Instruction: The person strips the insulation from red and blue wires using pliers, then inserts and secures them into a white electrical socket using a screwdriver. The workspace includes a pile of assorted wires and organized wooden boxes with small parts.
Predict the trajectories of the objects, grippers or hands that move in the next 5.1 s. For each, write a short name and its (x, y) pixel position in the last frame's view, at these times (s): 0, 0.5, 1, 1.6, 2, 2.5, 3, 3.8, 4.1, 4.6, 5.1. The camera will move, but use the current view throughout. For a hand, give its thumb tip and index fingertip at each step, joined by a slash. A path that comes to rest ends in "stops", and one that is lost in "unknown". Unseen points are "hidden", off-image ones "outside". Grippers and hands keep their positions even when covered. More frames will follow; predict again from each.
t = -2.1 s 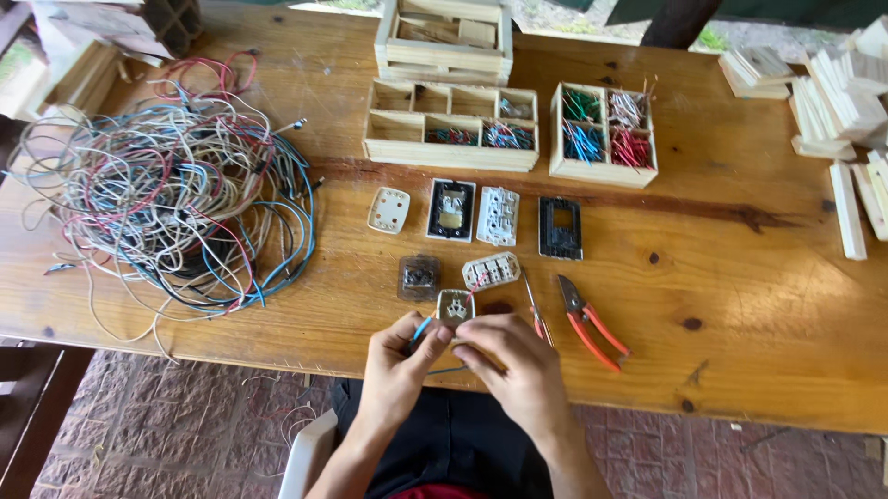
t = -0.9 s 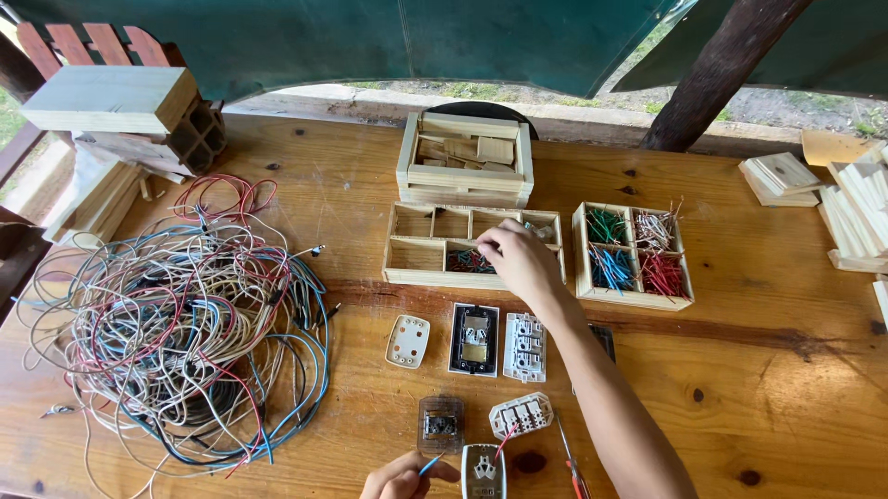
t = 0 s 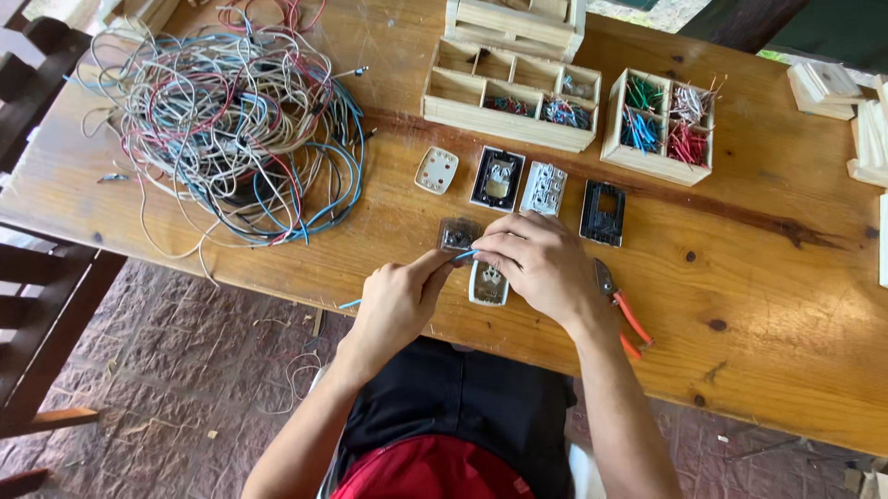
blue wire piece: (465, 255) (446, 249) (428, 244) (420, 236) (421, 231) (426, 230) (418, 215) (426, 231) (422, 227) (418, 218) (417, 210)
orange-handled cutting pliers: (619, 304) (614, 300) (610, 297) (476, 276) (469, 279) (466, 280) (467, 273) (458, 276) (451, 272) (445, 269) (442, 271)
left hand: (447, 268)/(454, 264) (437, 264)/(453, 272) (421, 257)/(441, 266) (417, 253)/(435, 253) (415, 249)/(430, 260) (419, 257)/(436, 267) (408, 228)/(440, 223) (422, 226)/(426, 240) (416, 221)/(425, 234) (412, 216)/(421, 229) (412, 212)/(423, 223)
right hand: (475, 256)/(479, 252) (564, 278)/(573, 260) (600, 321)/(626, 296) (481, 293)/(477, 254) (463, 301)/(463, 253) (453, 304)/(459, 252) (457, 298)/(461, 247) (451, 297)/(443, 255) (441, 295)/(431, 251) (435, 285)/(431, 257) (442, 283)/(422, 262)

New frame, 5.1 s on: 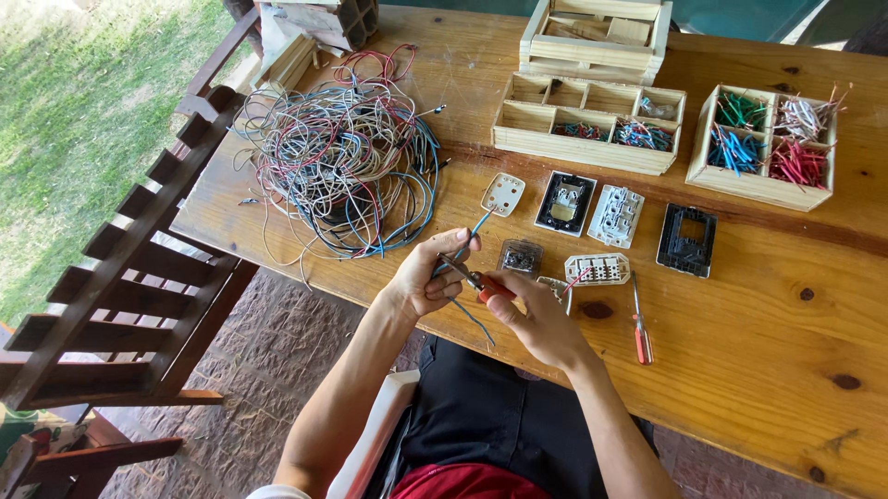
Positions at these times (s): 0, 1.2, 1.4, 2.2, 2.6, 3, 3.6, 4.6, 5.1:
blue wire piece: (475, 230) (479, 230) (480, 233) (448, 216) (500, 281) (505, 275) (489, 255) (549, 282) (561, 282)
orange-handled cutting pliers: (483, 284) (488, 283) (486, 289) (513, 277) (594, 220) (565, 222) (713, 337) (710, 344) (710, 344)
left hand: (469, 232)/(480, 243) (470, 232)/(482, 244) (472, 232)/(485, 244) (442, 216)/(456, 225) (493, 288)/(503, 298) (501, 285)/(508, 296) (483, 256)/(498, 265) (486, 265)/(509, 264) (357, 129)/(361, 125)
right hand: (490, 299)/(477, 279) (490, 298)/(487, 296) (488, 306)/(484, 306) (509, 296)/(516, 280) (634, 236)/(559, 225) (602, 241)/(535, 225) (687, 345)/(732, 341) (574, 286)/(571, 278) (581, 293)/(579, 283)

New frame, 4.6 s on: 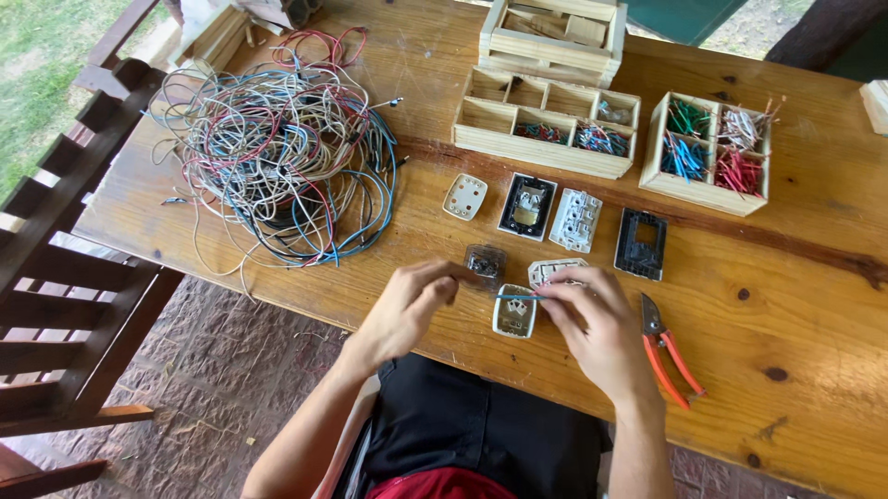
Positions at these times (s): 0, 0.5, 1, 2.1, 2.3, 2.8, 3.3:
blue wire piece: (519, 297) (527, 292) (494, 274) (523, 296) (530, 294) hidden hidden
left hand: (454, 281)/(477, 278) (302, 124)/(307, 119) (443, 239)/(447, 225) (522, 301)/(521, 295) (525, 296)/(528, 291) (523, 291)/(529, 289) (518, 290)/(518, 287)
right hand: (543, 300)/(540, 292) (548, 303)/(545, 292) (519, 289)/(516, 274) (537, 292)/(541, 293) (535, 292)/(540, 294) (534, 291)/(539, 294) (532, 292)/(534, 287)

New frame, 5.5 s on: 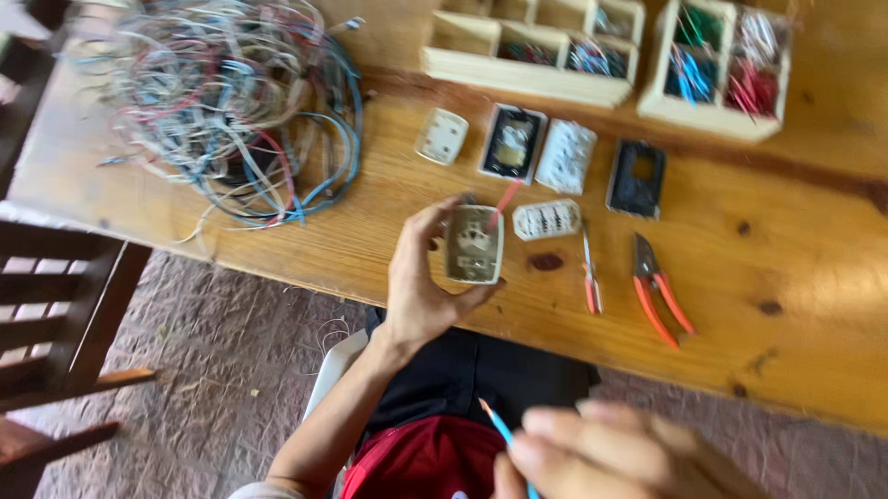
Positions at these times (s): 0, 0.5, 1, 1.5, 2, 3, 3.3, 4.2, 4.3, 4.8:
blue wire piece: (505, 434) (508, 225) (509, 226) (508, 239) (499, 253) (467, 278) (462, 270) (471, 274) (472, 258) (488, 229)
white socket box with red wire: (475, 244) (459, 260) (453, 261) (451, 264) (428, 267) (415, 261) (428, 253) (433, 257) (434, 248) (450, 228)
left hand: (500, 293)/(453, 215) (473, 306)/(444, 202) (455, 304)/(426, 246) (449, 303)/(426, 243) (410, 307)/(422, 215) (381, 266)/(436, 219) (400, 264)/(433, 211) (420, 272)/(427, 220) (425, 262)/(430, 212) (464, 235)/(457, 186)
right hand: (511, 458)/(502, 451) (510, 232)/(560, 206) (514, 239)/(561, 207) (516, 250)/(554, 218) (510, 263)/(541, 238) (481, 288)/(501, 288) (482, 278)/(481, 274) (492, 290)/(497, 269) (496, 272)/(498, 254) (505, 229)/(499, 223)

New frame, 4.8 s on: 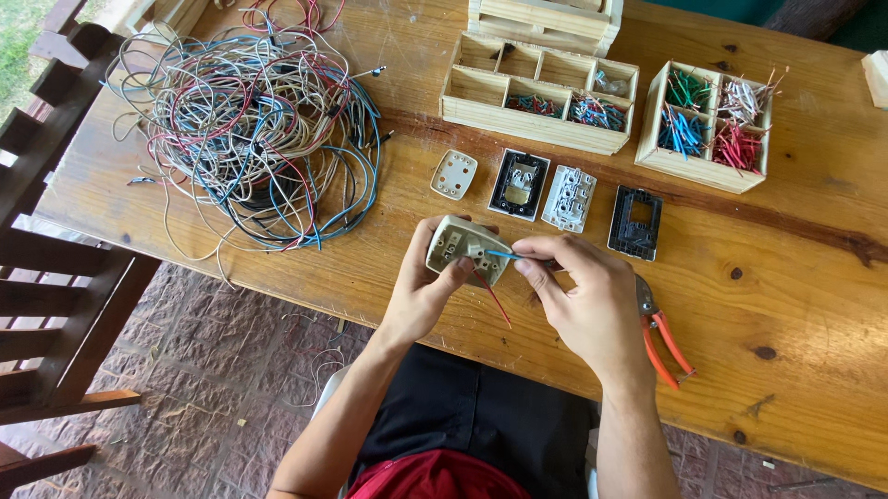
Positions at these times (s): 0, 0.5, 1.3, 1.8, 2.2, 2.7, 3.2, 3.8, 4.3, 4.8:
blue wire piece: (504, 255) (503, 246) (505, 242) (499, 250) (500, 255) (481, 248) (466, 242) (459, 234) (459, 221) (471, 230)
small red-handled screwdriver: hidden hidden hidden hidden hidden hidden (590, 309) (599, 284) (535, 241) (524, 238)
white socket box with red wire: (468, 252) (473, 250) (473, 250) (484, 266) (489, 272) (485, 276) (465, 259) (460, 257) stops
left hand: (480, 260)/(475, 215) (480, 252)/(473, 218) (475, 254)/(469, 217) (488, 267)/(480, 239) (497, 280)/(493, 238) (494, 265)/(498, 246) (466, 244)/(472, 241) (463, 239)/(471, 237) (460, 226)/(474, 221) (462, 234)/(476, 227)
right hand: (519, 256)/(515, 250) (520, 244)/(513, 240) (523, 235)/(524, 237) (498, 234)/(498, 228) (496, 240)/(491, 230) (493, 254)/(484, 248) (599, 307)/(612, 292) (585, 285)/(585, 255) (550, 261)/(535, 234) (531, 262)/(513, 227)

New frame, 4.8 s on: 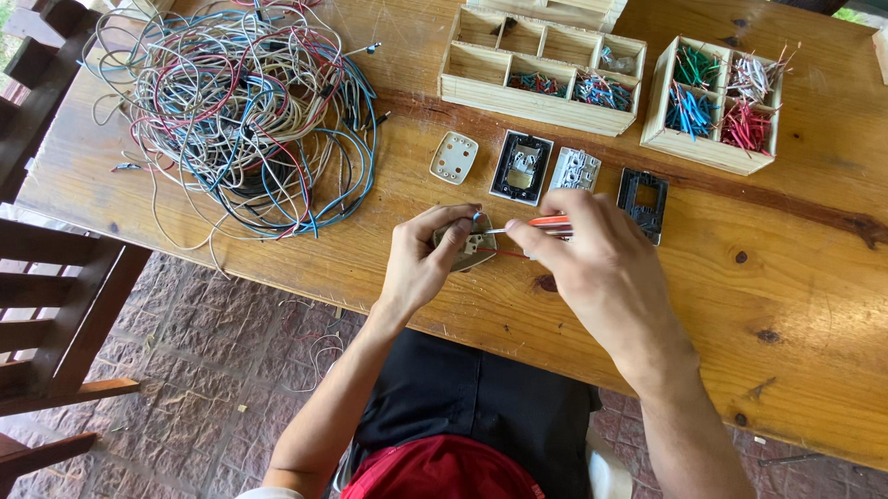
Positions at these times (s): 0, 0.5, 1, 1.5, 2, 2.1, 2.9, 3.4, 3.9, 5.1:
blue wire piece: (475, 218) (461, 227) (457, 231) (459, 231) stops
small red-handled screwdriver: (533, 226) (484, 230) (486, 243) (489, 240) (485, 232) (485, 230) (487, 231) (493, 223) (485, 232) (493, 233)
left hand: (465, 221)/(479, 214) (450, 231)/(472, 222) (475, 258)/(465, 221) (483, 252)/(464, 216) stops
right hand: (538, 251)/(520, 214) (511, 243)/(492, 228) (492, 257)/(490, 238) (493, 249)/(488, 232) (490, 247)/(478, 233) (491, 238)/(482, 219) (491, 234)/(498, 227) (493, 226)/(496, 212) (493, 234)/(492, 223) (488, 238)/(492, 220)

